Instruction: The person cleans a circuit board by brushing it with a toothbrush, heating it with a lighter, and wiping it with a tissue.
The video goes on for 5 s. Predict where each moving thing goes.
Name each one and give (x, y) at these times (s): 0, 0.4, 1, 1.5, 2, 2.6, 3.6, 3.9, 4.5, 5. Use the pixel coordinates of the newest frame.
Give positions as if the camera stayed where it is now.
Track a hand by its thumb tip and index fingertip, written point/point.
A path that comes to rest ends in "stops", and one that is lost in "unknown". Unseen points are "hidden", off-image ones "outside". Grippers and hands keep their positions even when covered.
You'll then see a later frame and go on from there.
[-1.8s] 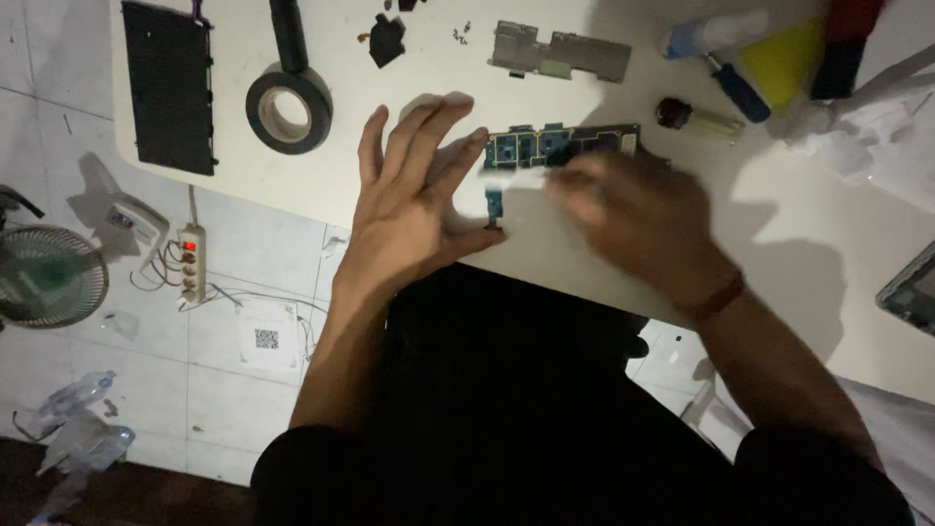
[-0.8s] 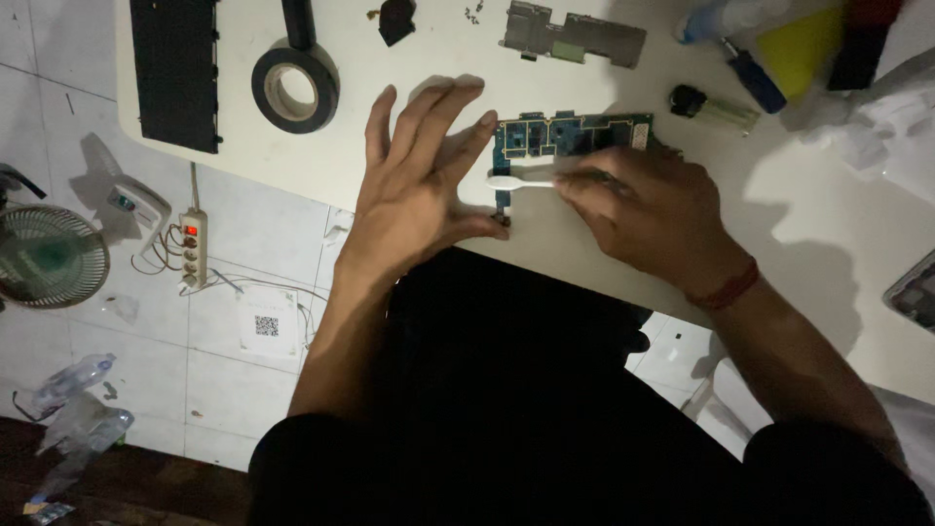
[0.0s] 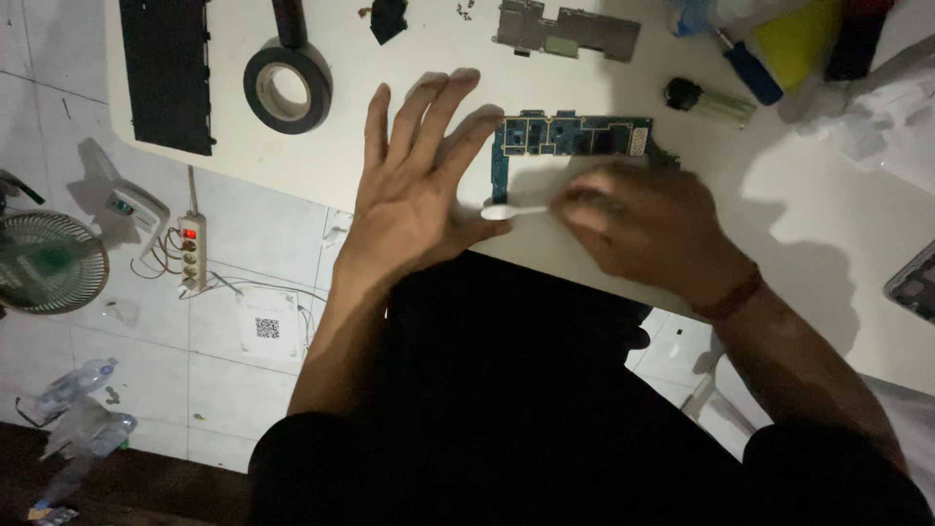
blue-green circuit board: (567, 136) (572, 132) (562, 134) (589, 124) (576, 126) (579, 126) (570, 125) (546, 144) (559, 149) (571, 144)
white and green toothbrush: (544, 209) (544, 204) (638, 146) (610, 151) (654, 149) (694, 162) (556, 151) (560, 135) (617, 147) (670, 181)
left hand: (505, 233)/(494, 117) (505, 235)/(499, 114) (522, 175)/(508, 102) (524, 162)/(516, 121) (528, 156)/(526, 112) (531, 156)/(522, 116) (525, 163)/(490, 89) (524, 167)/(483, 84) (524, 164)/(505, 118) (523, 162)/(507, 114)
right hand: (558, 209)/(566, 207) (560, 212)/(566, 208) (650, 162)/(658, 143) (625, 171)/(628, 163) (669, 170)/(676, 167) (703, 185)/(708, 179) (570, 166)/(568, 159) (578, 149)/(581, 148) (629, 154)/(634, 149) (677, 190)/(705, 187)

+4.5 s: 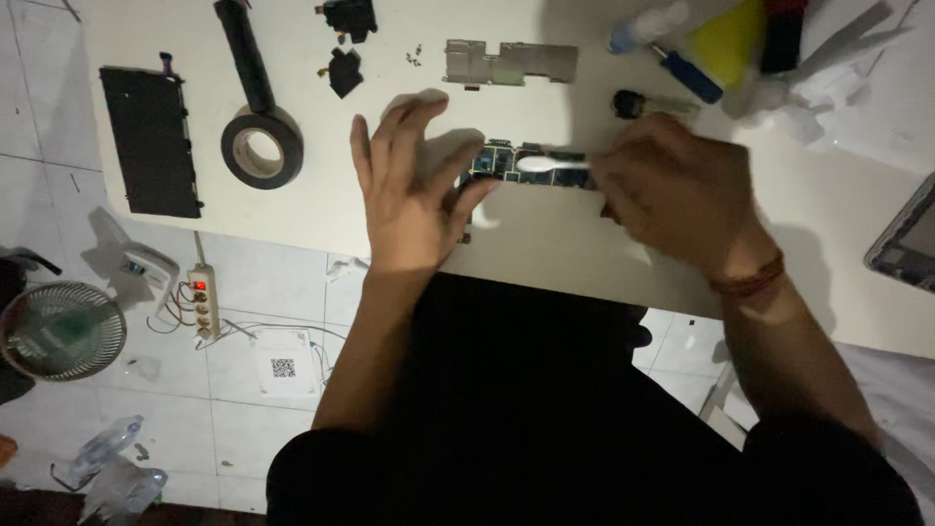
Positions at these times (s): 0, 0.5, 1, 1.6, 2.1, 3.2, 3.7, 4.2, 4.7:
blue-green circuit board: (529, 172) (539, 167) (538, 167) (536, 168) (536, 163) (517, 173) (499, 158) (526, 162) (529, 161)
white and green toothbrush: (581, 164) (637, 187) (656, 207) (662, 212) (628, 171) (526, 156) (507, 168) (650, 167) (628, 169)
right hand: (594, 169)/(597, 164) (645, 195)/(670, 189) (663, 215)/(689, 205) (668, 228)/(690, 217) (634, 179)/(653, 175) (539, 159)/(550, 166) (516, 173)/(535, 175) (659, 169)/(676, 172) (630, 171)/(651, 169)

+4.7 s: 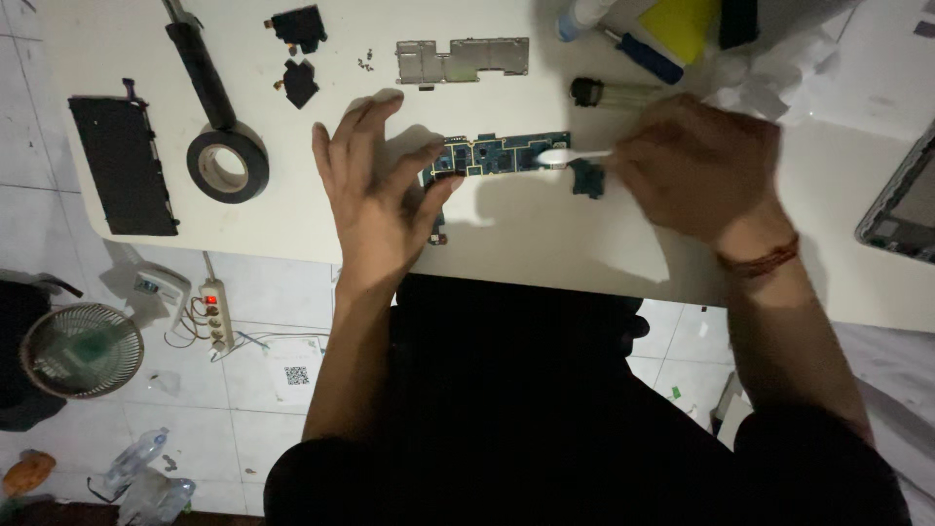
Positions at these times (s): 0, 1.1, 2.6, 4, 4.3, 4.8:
blue-green circuit board: (501, 153) (500, 156) (479, 154) (524, 143) (561, 139) (550, 145)
white and green toothbrush: (602, 153) (612, 154) (477, 175) (651, 152) (684, 165) (707, 175)
left hand: (461, 185)/(439, 153) (462, 188)/(437, 156) (458, 185)/(424, 148) (473, 185)/(452, 190) (537, 181)/(533, 155) (521, 174)/(501, 122)
right hand: (604, 155)/(626, 151) (618, 158)/(631, 156) (496, 177)/(510, 182) (657, 178)/(660, 160) (687, 169)/(704, 149) (817, 139)/(883, 92)

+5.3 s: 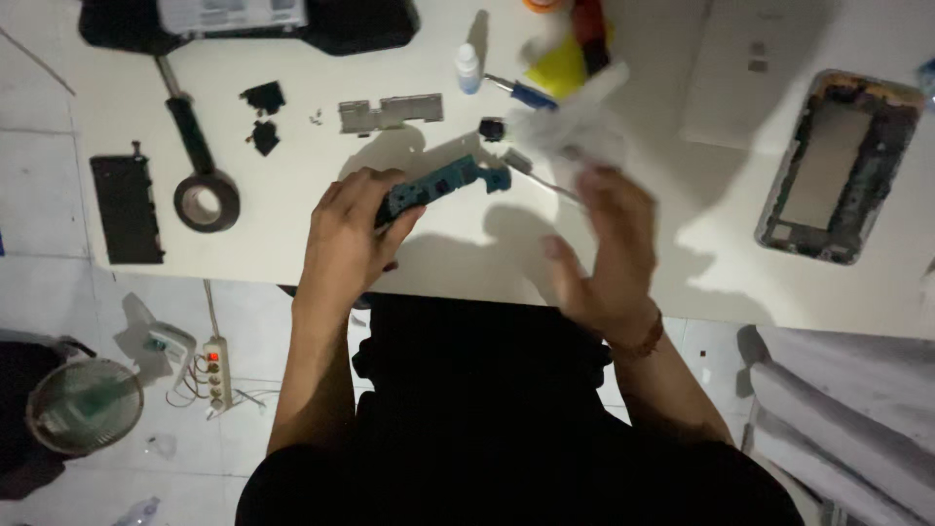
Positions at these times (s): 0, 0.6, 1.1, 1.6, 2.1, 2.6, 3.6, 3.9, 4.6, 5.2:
blue-green circuit board: (435, 184) (389, 216) (404, 198) (418, 139) (424, 152) (412, 149) (390, 146) (426, 142) (441, 150) (433, 147)
white tissue: (570, 129) (482, 145) (487, 208) (474, 193) (463, 213) (443, 219) (472, 217) (463, 193) (473, 200) (448, 202)
left hand: (421, 211)/(398, 179) (399, 236)/(394, 207) (395, 205)/(370, 161) (432, 208)/(418, 177) (432, 212)/(421, 185) (411, 188)/(414, 177) (388, 173)/(391, 171) (421, 195)/(422, 182) (448, 218)/(442, 197) (423, 205)/(425, 187)
right hand: (550, 230)/(579, 177) (425, 220)/(419, 206) (455, 211)/(459, 210) (463, 182)/(458, 186) (445, 204)/(451, 204) (441, 202)/(455, 184) (479, 214)/(491, 206) (460, 193)/(466, 177) (457, 207)/(471, 164) (446, 208)/(444, 194)

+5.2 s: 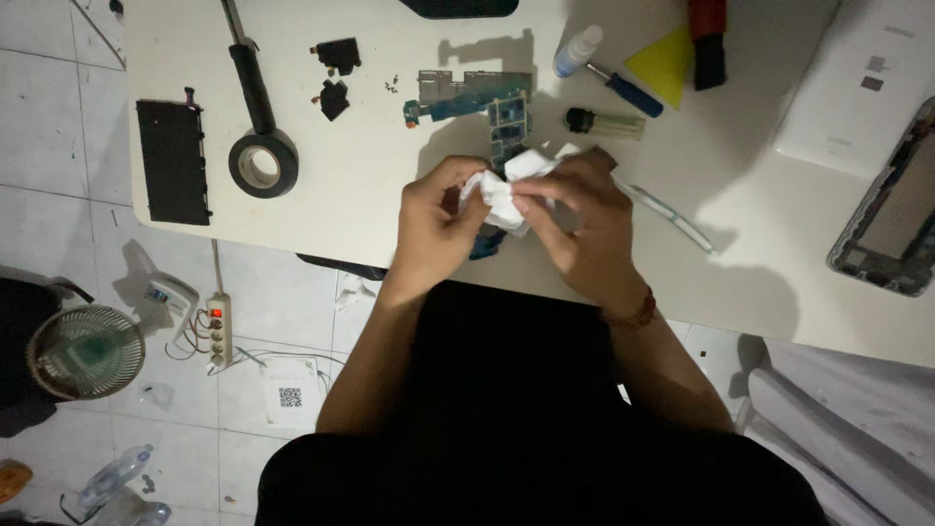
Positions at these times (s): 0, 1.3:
right hand: (518, 201)/(519, 186) (509, 223)/(519, 199)

